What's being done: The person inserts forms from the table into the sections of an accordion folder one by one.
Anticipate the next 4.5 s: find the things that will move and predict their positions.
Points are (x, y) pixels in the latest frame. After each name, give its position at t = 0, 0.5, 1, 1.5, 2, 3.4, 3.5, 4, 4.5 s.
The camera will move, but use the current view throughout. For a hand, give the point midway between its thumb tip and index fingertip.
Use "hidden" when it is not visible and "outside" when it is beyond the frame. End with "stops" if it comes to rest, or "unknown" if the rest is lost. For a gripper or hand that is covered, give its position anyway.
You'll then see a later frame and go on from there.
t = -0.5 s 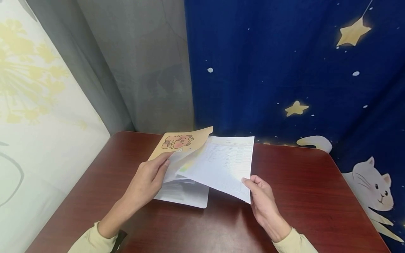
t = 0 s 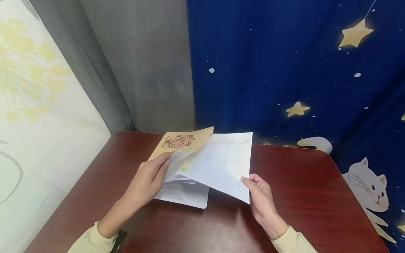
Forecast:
white printed paper form: (219, 164) (214, 164) (207, 163) (202, 162) (198, 162) (188, 167) (188, 167) (186, 170) (186, 170)
right hand: (238, 181) (233, 179) (227, 176) (219, 173) (211, 170) (197, 167) (197, 168) (193, 169) (194, 169)

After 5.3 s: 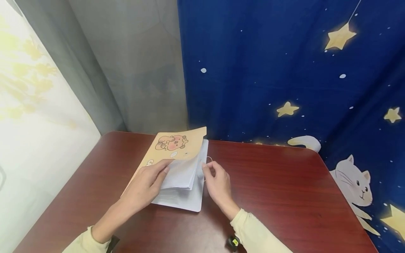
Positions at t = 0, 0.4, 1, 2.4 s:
left hand: (169, 165) (174, 175) (181, 190) (184, 209)
right hand: (199, 167) (203, 176) (220, 179) (242, 194)

